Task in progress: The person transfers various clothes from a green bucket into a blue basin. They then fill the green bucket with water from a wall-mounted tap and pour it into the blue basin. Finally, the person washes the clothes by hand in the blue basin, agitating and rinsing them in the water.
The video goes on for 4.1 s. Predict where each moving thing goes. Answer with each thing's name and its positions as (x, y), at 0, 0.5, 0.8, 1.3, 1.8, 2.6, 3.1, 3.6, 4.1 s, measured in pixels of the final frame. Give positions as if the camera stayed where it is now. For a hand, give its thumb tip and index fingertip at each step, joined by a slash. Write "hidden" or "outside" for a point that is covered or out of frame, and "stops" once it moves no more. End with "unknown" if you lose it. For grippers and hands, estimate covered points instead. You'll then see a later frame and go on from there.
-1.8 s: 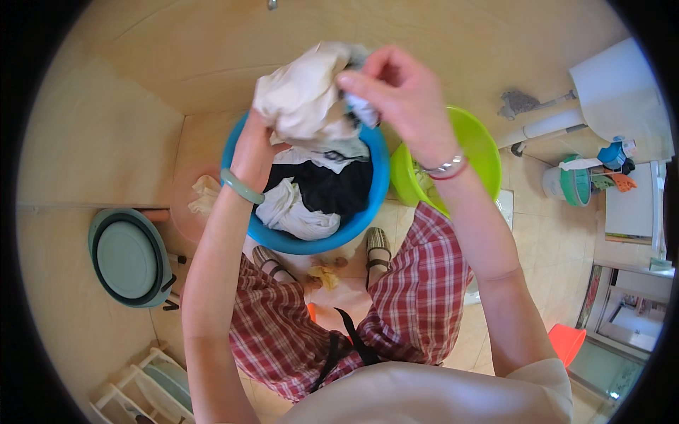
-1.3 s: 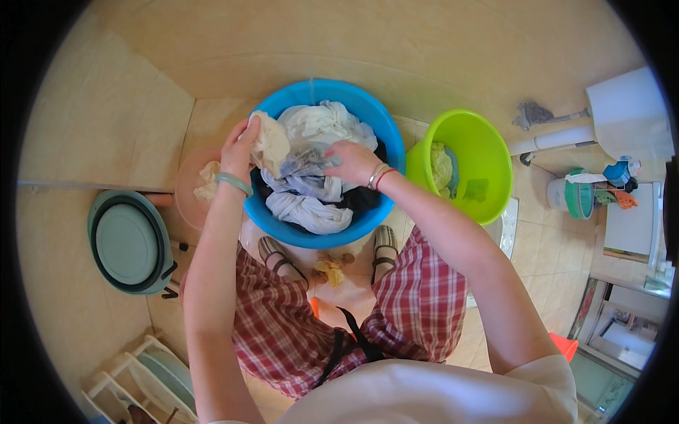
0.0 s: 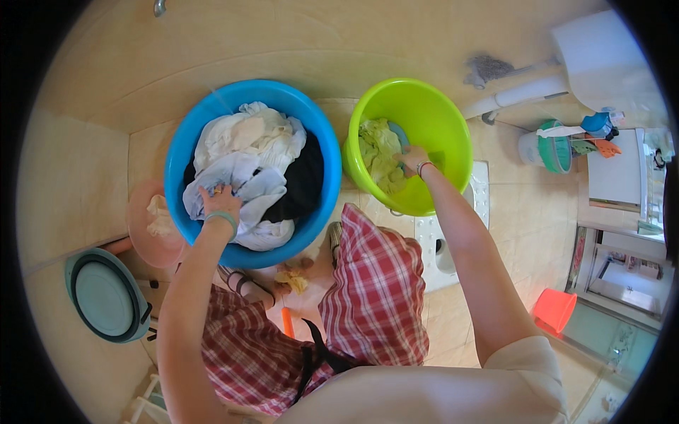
lime green bucket: (408, 146) (408, 146) (408, 146) (408, 146) (408, 146) (408, 146) (410, 147) (412, 149) (397, 179)
pale grey patterned garment: (236, 185) (225, 188) (265, 186) stops
off-white garment with blue trim: (379, 152) (377, 152) (402, 151) (363, 129) (180, 175) (211, 183) (208, 189) stops
light blue garment: (399, 138) (399, 138) (399, 138) (399, 138) (399, 138) (399, 138) (384, 142) (413, 140) (445, 102)
left hand: (235, 210)/(238, 207) (274, 202)/(274, 195) (321, 190)/(322, 173) (304, 161)/(314, 138) (150, 175)/(167, 160) (286, 157)/(278, 142) (365, 166)/(347, 133) (359, 167)/(344, 138) (326, 127)/(314, 103)
right hand: (392, 155)/(404, 150) (386, 145)/(395, 144) (431, 121)/(431, 116) unknown

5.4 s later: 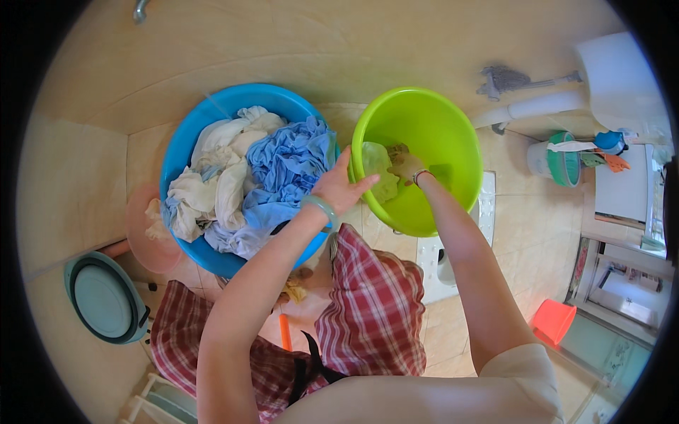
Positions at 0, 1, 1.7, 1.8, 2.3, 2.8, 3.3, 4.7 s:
lime green bucket: (416, 161) (404, 170) (404, 170) (404, 170) (404, 170) (404, 170) (423, 160) (158, 115)
white garment: (378, 171) (415, 138) (243, 208) (245, 206) (237, 242) (250, 230) (248, 237) (248, 237)
tan garment: (396, 155) (452, 155) (300, 187) (303, 181) (270, 125) stops
left hand: (370, 176)/(349, 149) (357, 154)/(342, 127) (231, 188)/(235, 190) (234, 186)/(238, 190) (264, 220)/(243, 187) (275, 236)/(276, 206) (236, 212)/(226, 186) (168, 120)/(187, 105)
right hand: (387, 169)/(395, 159) (440, 129)/(438, 113) (273, 175)/(276, 167) (280, 166)/(281, 158) (254, 137)/(250, 121) (334, 153)/(340, 128) (387, 184)/(393, 172) (317, 82)/(295, 69)

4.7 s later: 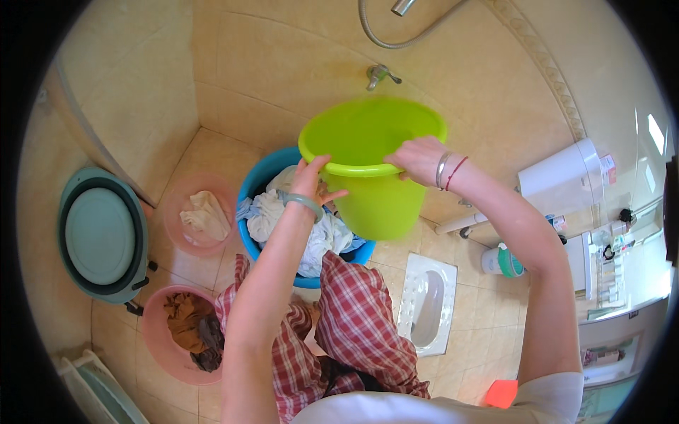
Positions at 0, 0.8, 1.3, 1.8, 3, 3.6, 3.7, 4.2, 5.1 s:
lime green bucket: (373, 161) (364, 143) (362, 145) (367, 145) (456, 211) (430, 293) (431, 293) (448, 286) (448, 286)
left hand: (327, 156)/(320, 153) (324, 156)/(312, 145) (324, 155)/(313, 146) (328, 154)/(316, 145) (402, 228)/(392, 202) (383, 277)/(391, 260) (386, 277)/(394, 259) (407, 269)/(417, 252) (405, 268)/(415, 251)
right hand: (405, 177)/(399, 170) (402, 167)/(399, 165) (402, 164)/(399, 163) (408, 164)/(404, 162) (453, 266)/(450, 262) (389, 326)/(391, 315) (387, 326)/(390, 314) (380, 311)/(378, 315) (350, 297)/(347, 296)

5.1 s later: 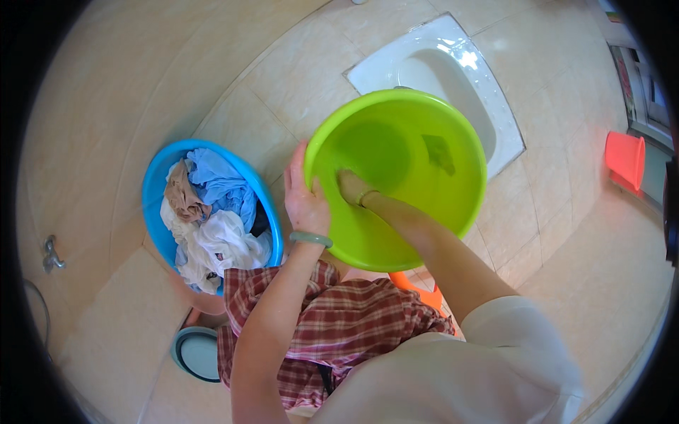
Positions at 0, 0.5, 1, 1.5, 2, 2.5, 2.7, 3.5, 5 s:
lime green bucket: (395, 178) (389, 182) (389, 182) (397, 181) (393, 179) (396, 175) (392, 174) (402, 175) (413, 165)
left hand: (315, 180)/(299, 146) (314, 180)/(303, 144) (316, 179)/(304, 142) (319, 178)/(309, 141) (315, 179)/(304, 143) (320, 175)/(307, 135) (320, 177)/(303, 141) (325, 174)/(313, 136) (294, 156)/(335, 144)
right hand: (343, 183)/(343, 180) (367, 182)/(370, 177) (388, 158)/(389, 168) (348, 153)/(343, 157) (386, 133)/(385, 139) (339, 164)/(335, 164) (405, 165)/(401, 157) (390, 101)/(370, 92) (327, 196)/(351, 156)

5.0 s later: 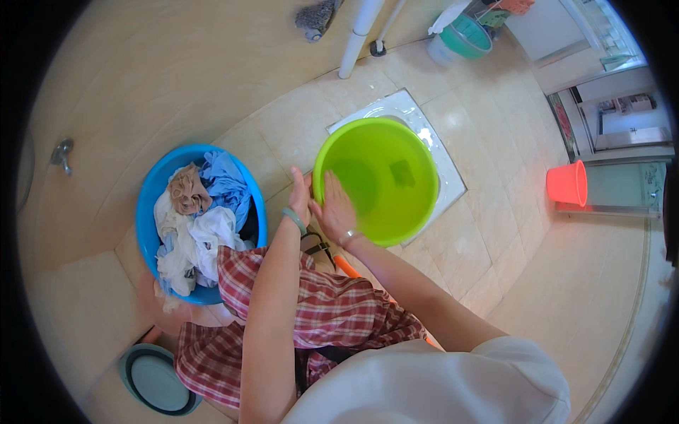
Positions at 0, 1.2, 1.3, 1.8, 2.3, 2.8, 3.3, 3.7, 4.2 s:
lime green bucket: (376, 181) (388, 177) (386, 168) (390, 179) (401, 191) (386, 198) (387, 213) (390, 211) (391, 209)
left hand: (292, 167)/(319, 169) (342, 193)/(327, 176) (345, 194)/(330, 180) (351, 210)/(338, 204) (359, 208)/(345, 193) (342, 206)/(331, 190) stops
right hand: (312, 200)/(332, 172) (378, 233)/(371, 223) (390, 224)/(382, 217) (393, 238)/(382, 231) (362, 231)/(360, 213) (353, 248)/(350, 232) (369, 218)/(379, 204) (356, 209)/(371, 195) (364, 243)/(349, 239)

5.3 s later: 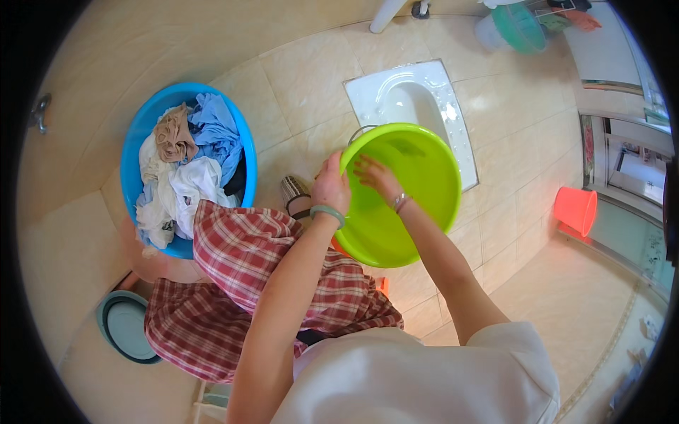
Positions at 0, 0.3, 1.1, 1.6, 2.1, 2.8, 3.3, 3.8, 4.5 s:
lime green bucket: (396, 195) (400, 191) (437, 173) (438, 193) (449, 175) (461, 203) (389, 114) (330, 77) (314, 80)
left hand: (342, 172)/(338, 154) (349, 166)/(344, 148) (417, 189)/(403, 179) (424, 184)/(410, 159) (430, 171)/(419, 142) (434, 169)/(418, 144) (353, 120)/(324, 126) (313, 123)/(274, 114) (270, 107)/(246, 99)
right hand: (362, 166)/(356, 159) (335, 236)/(343, 205) (451, 199)/(449, 196) (455, 169)/(453, 168) (459, 139)/(457, 134) (461, 158)/(459, 153) (407, 130)/(409, 132) (365, 135)/(362, 133) (313, 144)/(297, 119)

